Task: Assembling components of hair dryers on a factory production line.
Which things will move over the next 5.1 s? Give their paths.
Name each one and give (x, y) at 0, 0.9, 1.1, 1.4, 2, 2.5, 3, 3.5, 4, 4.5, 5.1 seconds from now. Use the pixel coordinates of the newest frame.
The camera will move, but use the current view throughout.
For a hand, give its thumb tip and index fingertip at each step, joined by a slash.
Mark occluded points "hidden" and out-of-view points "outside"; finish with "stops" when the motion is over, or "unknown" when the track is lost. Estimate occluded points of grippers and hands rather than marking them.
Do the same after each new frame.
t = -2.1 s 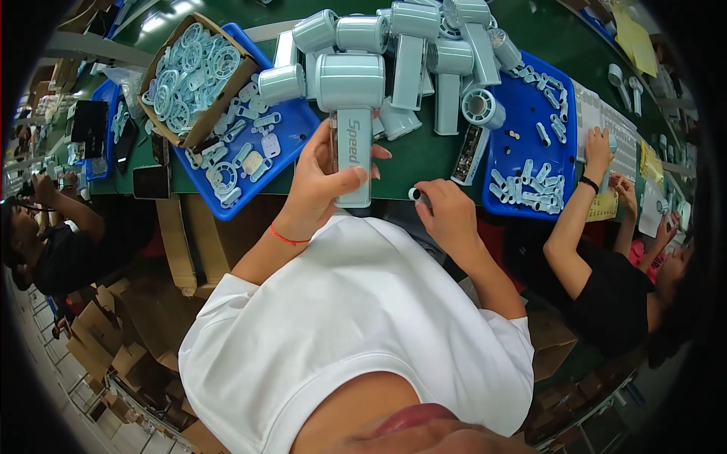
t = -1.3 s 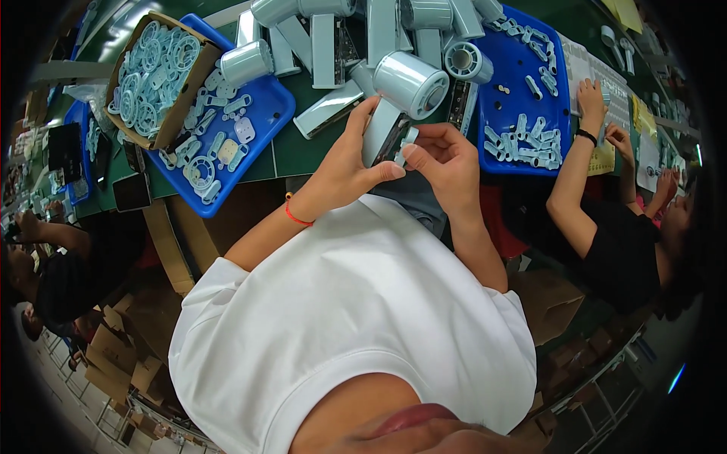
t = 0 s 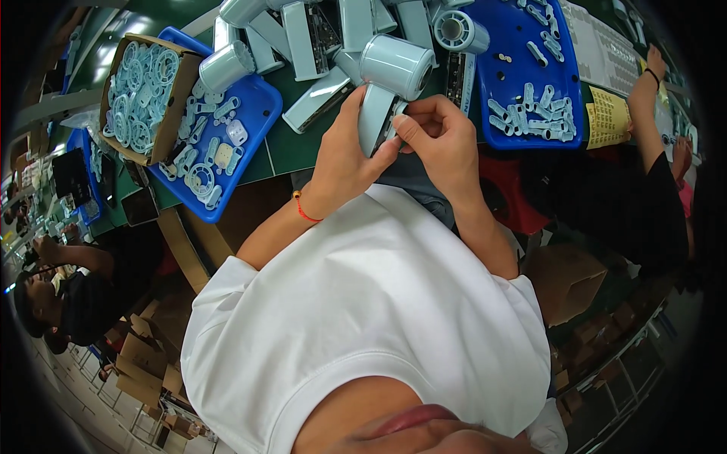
light blue hair dryer body: (386, 91) (411, 184) (398, 172) (325, 138) (356, 138) (343, 151) (277, 15) outside outside hidden hidden
light blue hair dryer body: hidden hidden hidden hidden hidden hidden hidden outside outside outside (171, 51)
left hand: (393, 142)/(368, 87) (335, 174)/(301, 144) (352, 207)/(358, 202) (351, 174)/(350, 146) (351, 157)/(349, 128) (347, 171)/(311, 141) outside outside outside outside (214, 91)/(205, 104)
right hand: (394, 119)/(404, 113) (352, 156)/(356, 135) (345, 151)/(349, 130) (356, 149)/(333, 113) (369, 154)/(362, 121) (363, 169)/(364, 127) (364, 217)/(344, 204) (395, 185)/(384, 171) (394, 175)/(387, 158) (397, 168)/(385, 153) (401, 171)/(386, 159)

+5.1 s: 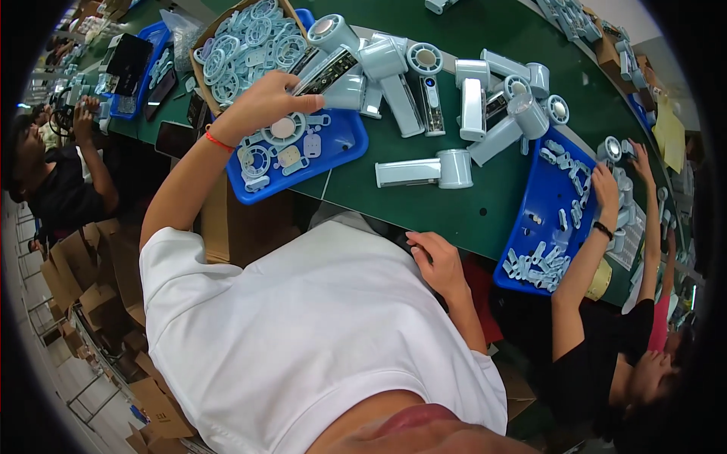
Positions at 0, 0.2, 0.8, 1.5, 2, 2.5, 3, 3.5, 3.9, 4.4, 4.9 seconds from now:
light blue hair dryer body: (332, 68) (334, 88) (428, 217) (408, 239) (401, 224) (409, 196) (420, 189) (420, 189) (414, 189) (400, 193) (393, 195)
light blue hair dryer body: (318, 45) (322, 50) (309, 78) stops
small light blue switch cover: hidden hidden hidden hidden (479, 257) (453, 224) (446, 218) (417, 212) (411, 209) (399, 212) (394, 211)
left hand: (320, 100)/(300, 103) (300, 114)/(286, 102) (401, 249)/(405, 181) (392, 265)/(396, 233) (396, 253)/(403, 219) (407, 221)/(411, 187) (414, 221)/(421, 175) (413, 234)/(407, 163) (404, 227)/(397, 165) (393, 226)/(387, 175) (391, 226)/(382, 178)
right hand: (417, 248)/(411, 234) (420, 250)/(416, 237) (393, 258)/(428, 210) (522, 255)/(530, 248) (482, 255)/(493, 245) (446, 224)/(455, 211) (439, 222)/(445, 200) (418, 210)/(429, 198) (412, 207)/(420, 200) (400, 209)/(408, 207) (396, 209)/(402, 208)

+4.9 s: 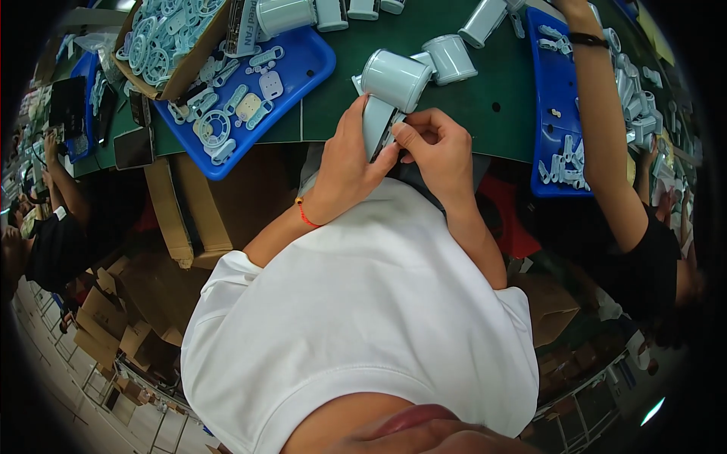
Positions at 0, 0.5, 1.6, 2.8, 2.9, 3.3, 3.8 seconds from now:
light blue hair dryer body: (386, 102) (415, 104) (414, 124) (415, 127) (415, 127) (416, 128) (421, 101)
left hand: (394, 148)/(366, 95) (401, 157)/(395, 92) (407, 147)/(417, 111) (405, 147)/(416, 116) (405, 147)/(415, 116) (406, 145)/(421, 112) (435, 140)/(427, 106)
right hand: (395, 125)/(401, 124) (386, 137)/(392, 98) (426, 147)/(428, 109) (423, 147)/(429, 115) (423, 147)/(427, 115) (423, 146)/(433, 113) (436, 148)/(433, 111)

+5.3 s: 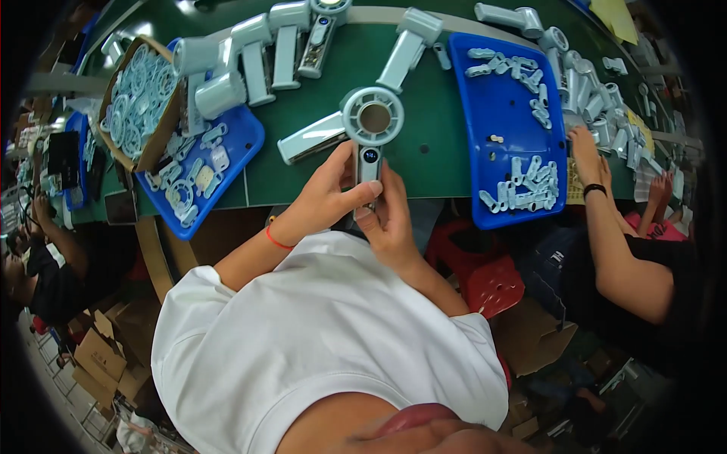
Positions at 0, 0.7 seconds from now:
light blue hair dryer body: (370, 148) (385, 21)
left hand: (374, 185)/(372, 148) (387, 33)/(387, 26)
right hand: (353, 208)/(375, 158) (381, 161)/(378, 149)

